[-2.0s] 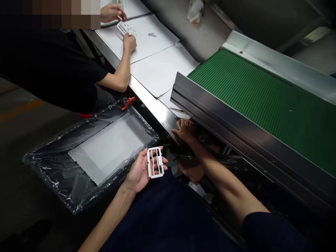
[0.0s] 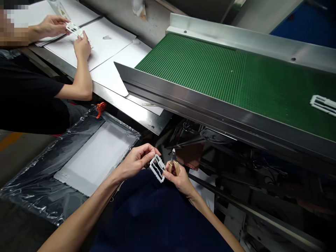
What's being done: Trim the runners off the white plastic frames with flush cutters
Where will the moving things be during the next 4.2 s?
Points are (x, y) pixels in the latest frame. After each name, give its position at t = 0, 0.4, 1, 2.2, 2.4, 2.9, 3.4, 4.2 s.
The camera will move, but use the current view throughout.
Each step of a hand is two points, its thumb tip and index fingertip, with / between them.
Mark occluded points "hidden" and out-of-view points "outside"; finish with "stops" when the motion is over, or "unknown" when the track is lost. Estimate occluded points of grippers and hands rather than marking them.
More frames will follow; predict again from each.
flush cutters with tan handles: (174, 163) (177, 171) (188, 183) (193, 176) (189, 177) (186, 181) (187, 185) (176, 177)
white plastic frame: (158, 168) (163, 186) (168, 192) (161, 183) (160, 184) (162, 191) (162, 194) (165, 194)
left hand: (156, 153)/(156, 158) (163, 169)/(164, 174) (171, 178)/(168, 184) (163, 165)/(171, 167) (163, 160)/(176, 169) (168, 166)/(179, 177) (169, 170)/(179, 183) (176, 175)/(181, 184)
right hand: (164, 173)/(167, 170) (175, 183)/(170, 174) (199, 190)/(188, 177) (196, 181)/(195, 178) (193, 184)/(190, 174) (191, 189)/(188, 177) (191, 189)/(193, 188) (182, 184)/(173, 176)

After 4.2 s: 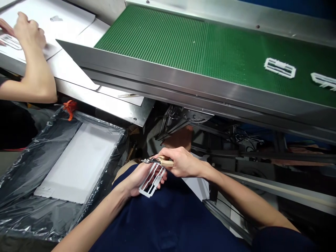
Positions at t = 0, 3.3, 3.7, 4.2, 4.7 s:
flush cutters with tan handles: (160, 161) hidden hidden (268, 175) (218, 141)
white plastic frame: (152, 179) hidden hidden hidden (167, 150)
white plastic frame: (280, 68) hidden hidden (235, 158) (188, 149)

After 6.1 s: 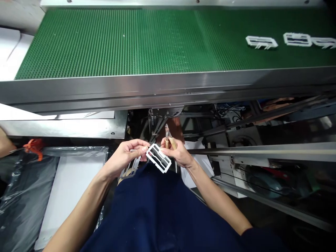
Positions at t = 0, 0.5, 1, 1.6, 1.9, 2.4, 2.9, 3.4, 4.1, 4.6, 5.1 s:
flush cutters with tan handles: (170, 139) (159, 151) (166, 167) (169, 174) (171, 175) (178, 166) (178, 163) (172, 158) (172, 159) (169, 150) (157, 155)
white plastic frame: (131, 167) (134, 168) (136, 170) (140, 169) (143, 169) (146, 168) (139, 181) (142, 175) (141, 176) (131, 163) (132, 164)
white plastic frame: (159, 158) (148, 169) (148, 185) (152, 191) (155, 192) (155, 186) (150, 174) (146, 171) (145, 172) (133, 156) (134, 155)
left hand: (150, 148)/(151, 147) (145, 154)/(143, 158) (146, 168)/(145, 175) (154, 171)/(152, 178) (157, 172)/(154, 180) (158, 167)/(157, 173) (154, 158)/(163, 158) (147, 148)/(160, 169) (146, 150)/(161, 164) (130, 138)/(144, 138) (129, 139)/(143, 138)
right hand: (161, 152)/(163, 145) (152, 162)/(153, 158) (170, 172)/(165, 167) (180, 175)/(178, 170) (183, 173)/(181, 171) (180, 169)/(187, 170) (180, 165)/(180, 161) (177, 159)/(173, 153) (176, 159)/(178, 161) (162, 156)/(164, 159) (147, 165)/(151, 165)

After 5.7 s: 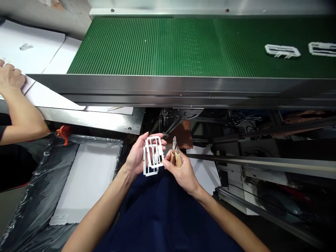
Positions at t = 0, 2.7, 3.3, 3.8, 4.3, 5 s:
flush cutters with tan handles: (175, 153) hidden hidden (255, 152) (210, 139) (198, 144)
white plastic frame: (150, 159) hidden (245, 40) (279, 99) (160, 162) (152, 148)
white plastic frame: (155, 151) hidden (248, 38) (281, 98) (161, 160) (153, 147)
white plastic frame: (282, 51) (282, 51) (285, 41) outside (185, 147) (178, 156)
left hand: (150, 134)/(163, 135) outside/(297, 42) (288, 38)/(273, 43) outside/(304, 76) (176, 140)/(176, 146) (177, 139)/(174, 143)

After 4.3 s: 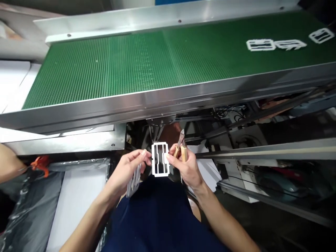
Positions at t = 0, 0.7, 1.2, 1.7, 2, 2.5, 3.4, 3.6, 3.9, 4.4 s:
flush cutters with tan handles: (182, 146) (172, 153) (165, 154) (160, 162) (156, 176) (166, 185) (168, 185) (169, 184) (184, 171) (172, 170)
white plastic frame: (133, 181) (125, 168) (117, 170) (130, 160) (129, 178) (134, 184) (145, 183) (144, 181) (138, 188) (136, 189)
white plastic frame: (135, 179) (126, 167) (119, 168) (130, 159) (130, 178) (135, 183) (146, 182) (145, 181) (141, 185) (138, 187)
white plastic frame: (160, 159) (151, 170) (146, 173) (145, 181) (139, 199) (143, 205) (149, 206) (149, 204) (150, 195) (144, 182)
left hand: (149, 153)/(151, 159) (149, 153)/(148, 157) (145, 156)/(142, 161) (143, 162)/(143, 167) (144, 177)/(143, 184) (147, 183)/(144, 191) (153, 184)/(148, 192) (156, 180)/(151, 189) (158, 185)/(161, 179) (145, 161)/(159, 170)
right hand: (168, 156)/(171, 153) (160, 164)/(163, 161) (155, 166)/(159, 163) (152, 175)/(155, 170) (149, 189)/(150, 183) (177, 188)/(169, 183) (182, 182)/(182, 183) (180, 181)/(185, 184) (186, 173)/(194, 178) (175, 172)/(172, 166)

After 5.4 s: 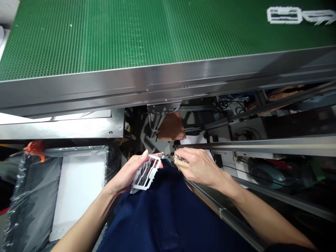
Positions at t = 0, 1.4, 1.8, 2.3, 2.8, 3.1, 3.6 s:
flush cutters with tan handles: (176, 160) (174, 149) (181, 149) (181, 149) (182, 149) (183, 149) (160, 161)
white plastic frame: (138, 179) (140, 171) (137, 166) (140, 165) (149, 165) (151, 172) (154, 168)
white plastic frame: (140, 177) (141, 170) (139, 165) (141, 164) (150, 164) (152, 170) (154, 166)
white plastic frame: (147, 172) (155, 162) (172, 154) (173, 154) (176, 155) (177, 155) (155, 163)
left hand: (150, 152)/(162, 167) (151, 146)/(156, 143) (148, 142)/(149, 140) (146, 144)/(149, 146) (153, 140)/(156, 143) (159, 150)/(153, 146) (144, 144)/(150, 148)
right hand: (179, 160)/(180, 162) (163, 158)/(169, 155) (180, 147)/(172, 154) (181, 148)/(175, 156) (181, 145)/(175, 155) (182, 146)/(177, 155) (154, 169)/(156, 160)

